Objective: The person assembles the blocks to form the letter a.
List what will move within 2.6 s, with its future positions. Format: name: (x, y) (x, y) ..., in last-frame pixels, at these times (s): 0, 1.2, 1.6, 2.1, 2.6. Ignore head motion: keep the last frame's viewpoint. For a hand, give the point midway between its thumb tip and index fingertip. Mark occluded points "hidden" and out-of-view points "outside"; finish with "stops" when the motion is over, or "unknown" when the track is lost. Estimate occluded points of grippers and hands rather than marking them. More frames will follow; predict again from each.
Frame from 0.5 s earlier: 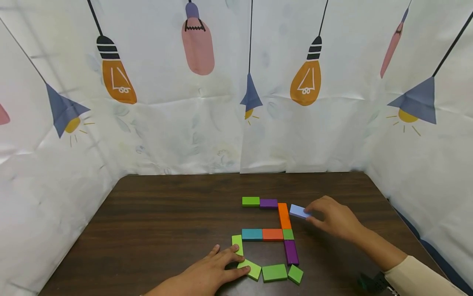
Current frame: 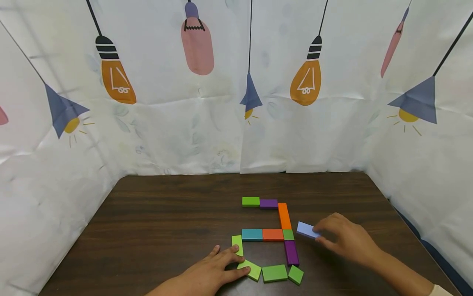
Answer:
light blue rectangular block: (308, 230) (316, 272) (318, 279) (315, 284) (314, 284)
right hand: (310, 241) (318, 284) (321, 292) outside outside

